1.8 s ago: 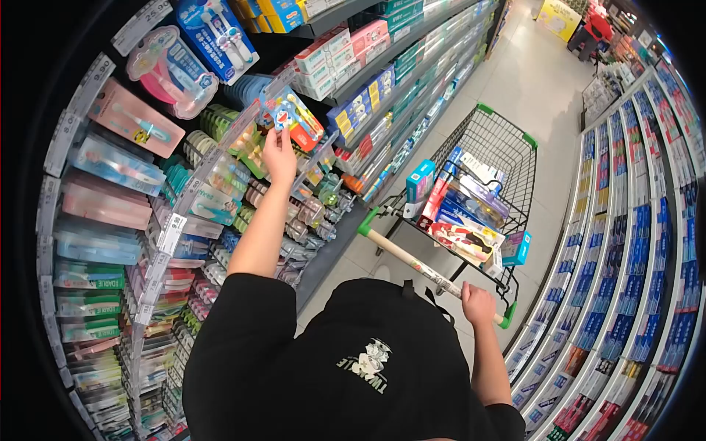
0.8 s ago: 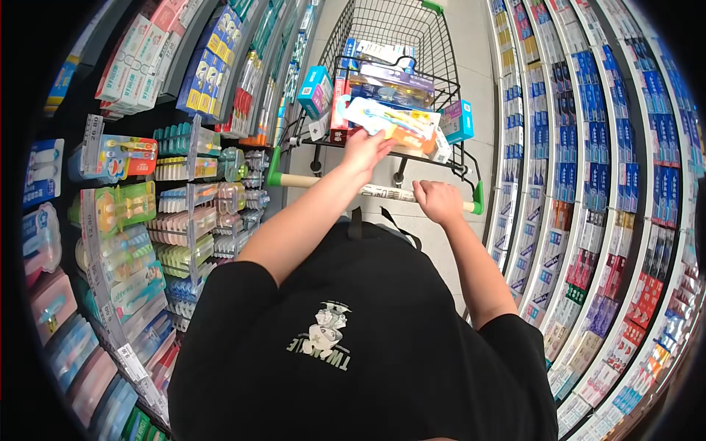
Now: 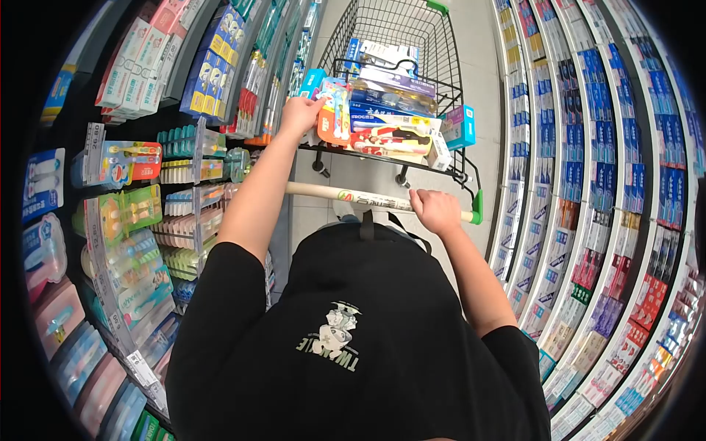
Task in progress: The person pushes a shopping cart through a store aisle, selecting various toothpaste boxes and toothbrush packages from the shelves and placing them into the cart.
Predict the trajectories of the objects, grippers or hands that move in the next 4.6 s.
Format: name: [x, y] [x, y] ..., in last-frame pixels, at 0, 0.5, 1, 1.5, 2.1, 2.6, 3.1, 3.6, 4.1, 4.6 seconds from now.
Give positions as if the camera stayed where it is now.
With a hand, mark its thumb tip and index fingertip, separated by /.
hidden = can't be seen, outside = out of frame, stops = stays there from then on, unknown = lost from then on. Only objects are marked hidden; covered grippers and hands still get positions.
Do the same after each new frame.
shopping cart with green trim: [390, 99] [383, 95] [397, 71] [417, 50] [424, 16] [416, 13] [415, 11] [428, 12] [441, 11] [441, 9]
orange and blue children's toothbrush pack: [334, 112] [377, 20] stops
teal toothpaste box: hidden hidden hidden hidden outside outside outside outside [419, 11] outside
left hand: [325, 101]/[319, 112] [321, 152]/[309, 164] [337, 126]/[326, 138] [349, 81]/[341, 94] [364, 42]/[358, 53] outside unknown
right hand: [411, 194]/[423, 206] [413, 194]/[424, 205] [428, 166]/[438, 180] [442, 126]/[450, 142] [452, 86]/[460, 101] [454, 78]/[461, 92] [452, 77]/[459, 92] stops

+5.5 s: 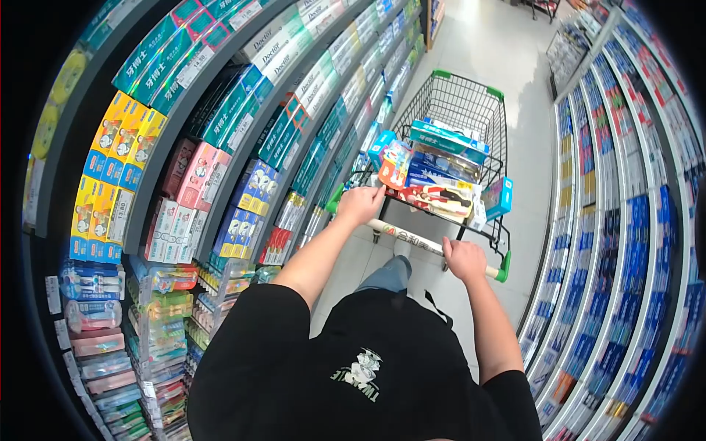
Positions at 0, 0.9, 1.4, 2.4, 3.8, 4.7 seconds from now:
shopping cart with green trim: [441, 168] [450, 112] [457, 113] [462, 111] [471, 83] [482, 54]
white and green Doctor toothpaste box: [274, 35] [279, 28] [373, 55] [498, 118] [509, 76] [509, 76]
left hand: [384, 189]/[375, 199] [269, 52]/[254, 41] [347, 78]/[342, 56] [501, 139]/[490, 122] [439, 109]/[428, 117] [448, 66]/[444, 72]
right hand: [445, 240]/[452, 254] [473, 176]/[481, 192] [475, 171]/[483, 186] [471, 168]/[479, 186] [498, 141]/[506, 153] [503, 92]/[511, 105]

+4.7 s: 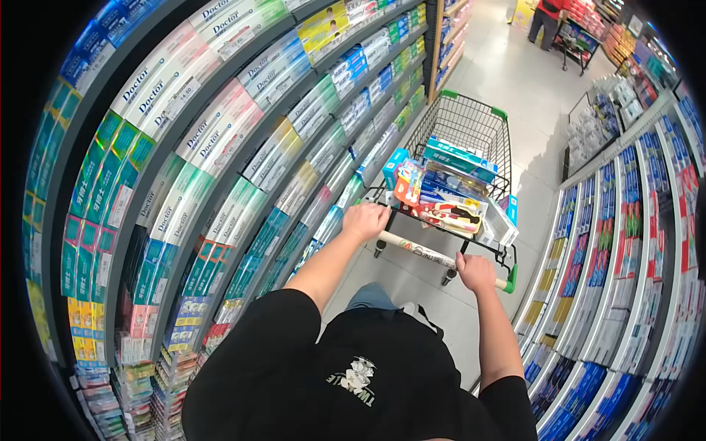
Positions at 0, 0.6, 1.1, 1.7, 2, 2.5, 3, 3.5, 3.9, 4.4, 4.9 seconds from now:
shopping cart with green trim: [450, 185] [461, 149] [463, 128] [461, 123] [465, 120] [470, 118] [472, 111] [474, 100] [477, 96] [481, 87] [482, 85]
white and blue Doctor toothpaste box: [270, 61] [270, 61] [274, 53] [321, 57] [397, 114] [465, 123] [466, 124] [486, 77] stops
left hand: [387, 209]/[380, 215] [408, 157]/[401, 158] [280, 66]/[269, 48] [305, 70]/[301, 49] [381, 116]/[381, 94] [454, 110]/[464, 97] [462, 109]/[470, 98] [444, 94]/[440, 83] [442, 106]/[432, 91] [445, 92]/[440, 80] [442, 87]/[445, 79]
right hand: [458, 255]/[465, 269] [475, 200]/[481, 213] [474, 169]/[481, 188] [472, 159]/[478, 176] [471, 156]/[475, 173] [473, 156]/[475, 173] [476, 149]/[481, 165] [486, 132]/[491, 145] [494, 123]/[501, 133] [500, 111]/[505, 122] [502, 98]/[508, 103]

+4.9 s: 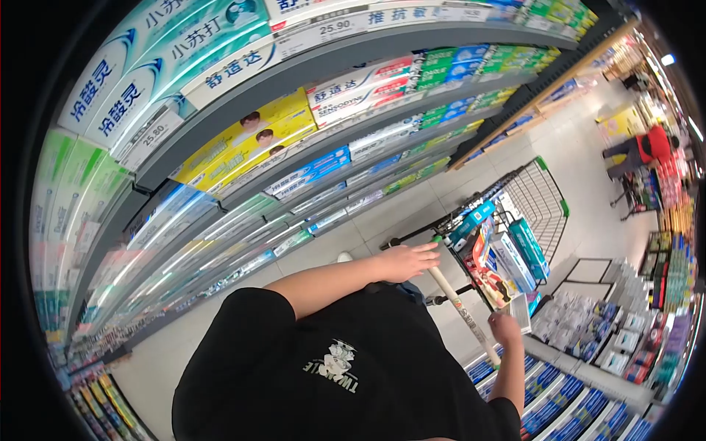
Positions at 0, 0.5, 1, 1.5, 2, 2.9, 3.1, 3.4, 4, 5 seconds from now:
shopping cart with green trim: [502, 251] [534, 229] stops
green and blue Darlie toothpaste box: [455, 54] [455, 54] [455, 54] [445, 53] [450, 210] [444, 281] [385, 279] [341, 292] [343, 289] [387, 261]
left hand: [420, 276]/[437, 264] [312, 182]/[308, 152] [254, 157]/[231, 127] [344, 238]/[329, 215] [394, 276]/[369, 231] [342, 284]/[397, 269] [318, 298]/[364, 277] [297, 320]/[315, 289] [301, 314]/[324, 285] [324, 259]/[355, 244]
right hand: [489, 318]/[493, 324] [466, 137]/[463, 109] [399, 80]/[391, 68] [458, 62]/[457, 44] [465, 215]/[457, 197] [489, 253]/[474, 235] [495, 153]/[500, 125] [487, 53]/[498, 38] [477, 48]/[480, 47] [437, 267]/[431, 235]

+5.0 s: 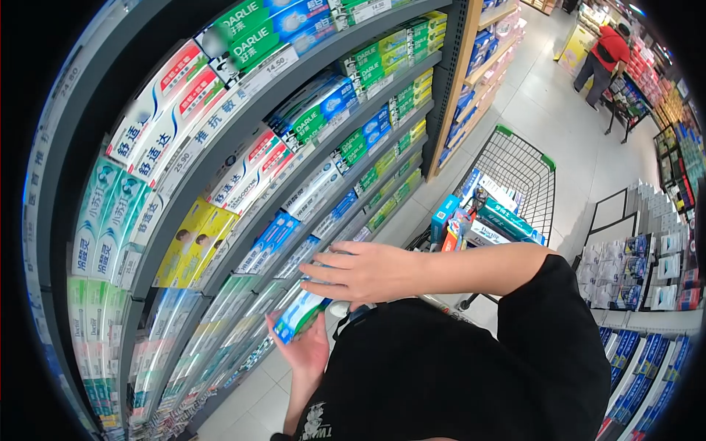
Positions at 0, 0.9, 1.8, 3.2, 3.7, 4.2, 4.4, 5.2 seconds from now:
shopping cart with green trim: [494, 215] [494, 215] [494, 215] [494, 215] [494, 215] [493, 244] [484, 242] [428, 280]
green and blue Darlie toothpaste box: [306, 309] [311, 110] [307, 107] [314, 98] [314, 98] [314, 98] hidden hidden
left hand: [265, 318]/[294, 298] [317, 356]/[320, 362] [329, 359]/[328, 364] [335, 353]/[333, 356] [331, 342]/[326, 343] [434, 295]/[415, 290] [433, 289]/[407, 291] [370, 318]/[358, 314]
right hand: [343, 304]/[313, 280] [333, 102]/[315, 83] [315, 109]/[304, 85] [369, 72]/[347, 57] [467, 282]/[469, 270] [481, 342]/[484, 341] [475, 341]/[478, 339] [424, 368]/[434, 367]

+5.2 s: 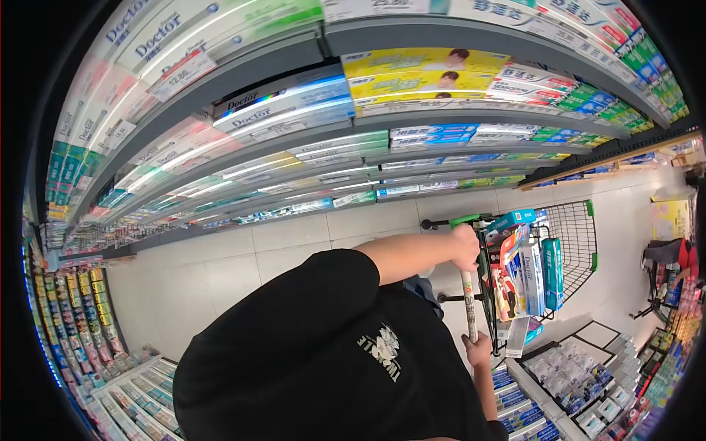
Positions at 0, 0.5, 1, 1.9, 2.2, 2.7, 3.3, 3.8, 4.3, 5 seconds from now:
shopping cart with green trim: [527, 270] [503, 280] [475, 290] [400, 278] stops
white and blue Doctor toothpaste box: [534, 278] [534, 278] [534, 278] [471, 290] [402, 291] [217, 134] [237, 105] [252, 89] [255, 91] [238, 106]
left hand: [474, 267]/[460, 256] [440, 261]/[425, 250] [406, 276]/[382, 267] [307, 244]/[303, 221] [163, 170]/[145, 161] [165, 156]/[145, 147] [173, 142]/[149, 143] [178, 140]/[151, 141] [178, 139]/[151, 141] [183, 140]/[155, 136]
right hand: [463, 338]/[469, 342] [437, 330]/[449, 339] [412, 345]/[429, 347] [462, 312]/[483, 306] [418, 305]/[433, 265] [259, 144]/[226, 111] [263, 110]/[243, 78] [256, 112]/[279, 66] [257, 109]/[288, 72] [272, 156]/[253, 131]

